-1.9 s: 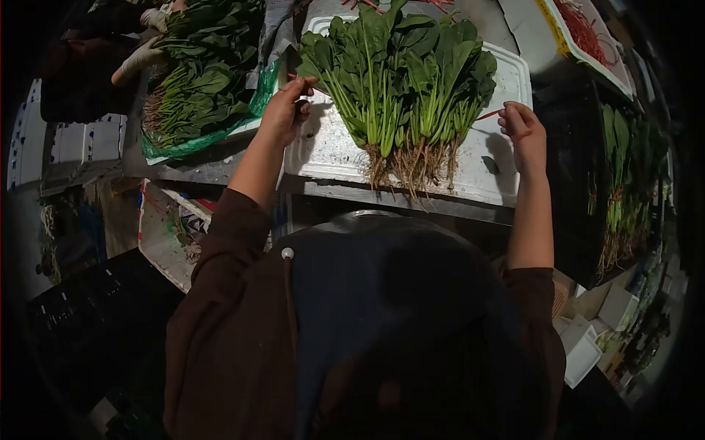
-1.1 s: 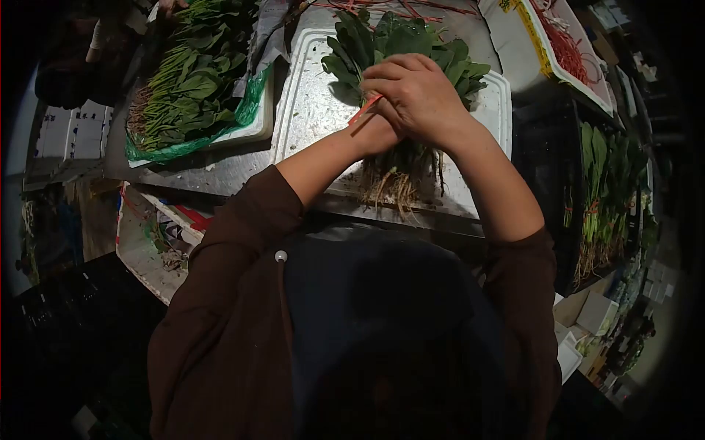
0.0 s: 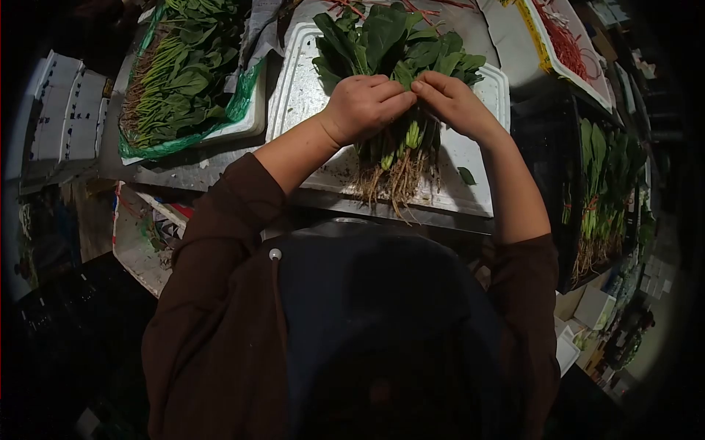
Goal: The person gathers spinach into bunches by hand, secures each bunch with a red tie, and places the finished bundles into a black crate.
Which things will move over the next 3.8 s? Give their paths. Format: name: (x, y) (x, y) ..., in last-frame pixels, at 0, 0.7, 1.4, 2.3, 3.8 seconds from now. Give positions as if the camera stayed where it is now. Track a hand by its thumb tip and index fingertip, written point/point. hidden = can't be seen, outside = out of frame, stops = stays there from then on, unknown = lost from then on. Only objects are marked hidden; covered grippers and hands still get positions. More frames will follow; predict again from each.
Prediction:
red tie: hidden (392, 102) (385, 109) (427, 108) (387, 150)
left hand: (399, 105)/(410, 97) (366, 79)/(368, 89) (343, 76)/(333, 89) (415, 125)/(406, 120) (410, 124)/(413, 115)
right hand: (416, 89)/(416, 96) (426, 98)/(420, 102) (416, 87)/(426, 104) (443, 90)/(430, 94) (419, 112)/(413, 99)

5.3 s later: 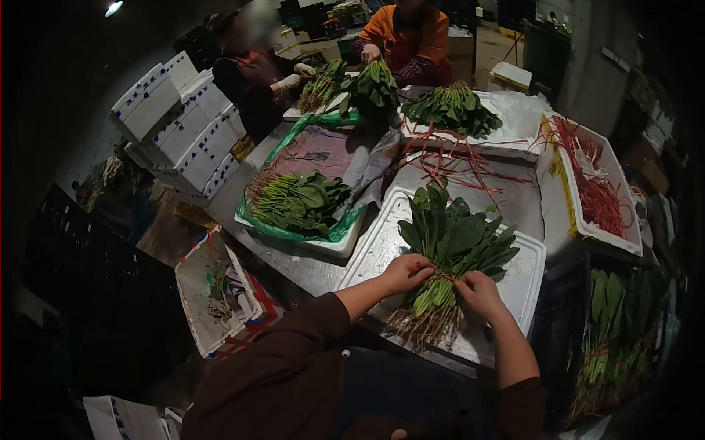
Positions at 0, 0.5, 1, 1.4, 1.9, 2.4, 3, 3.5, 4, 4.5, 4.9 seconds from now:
bunch of spinach with roots: (444, 264) (441, 263) (452, 238) (572, 238) hidden (652, 337) (653, 342) (642, 343) hidden hidden hidden
red tie: (443, 275) (438, 265) (443, 276) (570, 280) hidden (644, 343) (643, 348) hidden hidden hidden hidden
left hand: (430, 273)/(428, 269) (434, 265)/(436, 269) (422, 267)/(433, 265) (540, 301)/(554, 271) (600, 365)/(613, 342) (599, 362)/(610, 342) (598, 360)/(608, 341) (597, 362)/(609, 344) (600, 359)/(606, 347) (597, 355)/(603, 345) (597, 339)/(600, 328)
right hand: (457, 284)/(464, 287) (451, 273)/(444, 275) (440, 282)/(449, 264) (584, 316)/(592, 272) unknown

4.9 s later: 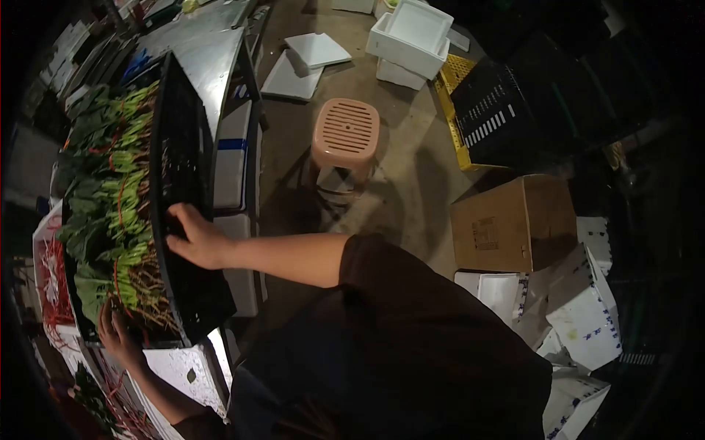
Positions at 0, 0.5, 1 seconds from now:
left hand: (111, 313)/(107, 301) (110, 323)/(98, 318) (305, 415)/(298, 418)
right hand: (170, 240)/(172, 214) (223, 273)/(215, 268) (280, 319)/(275, 315)

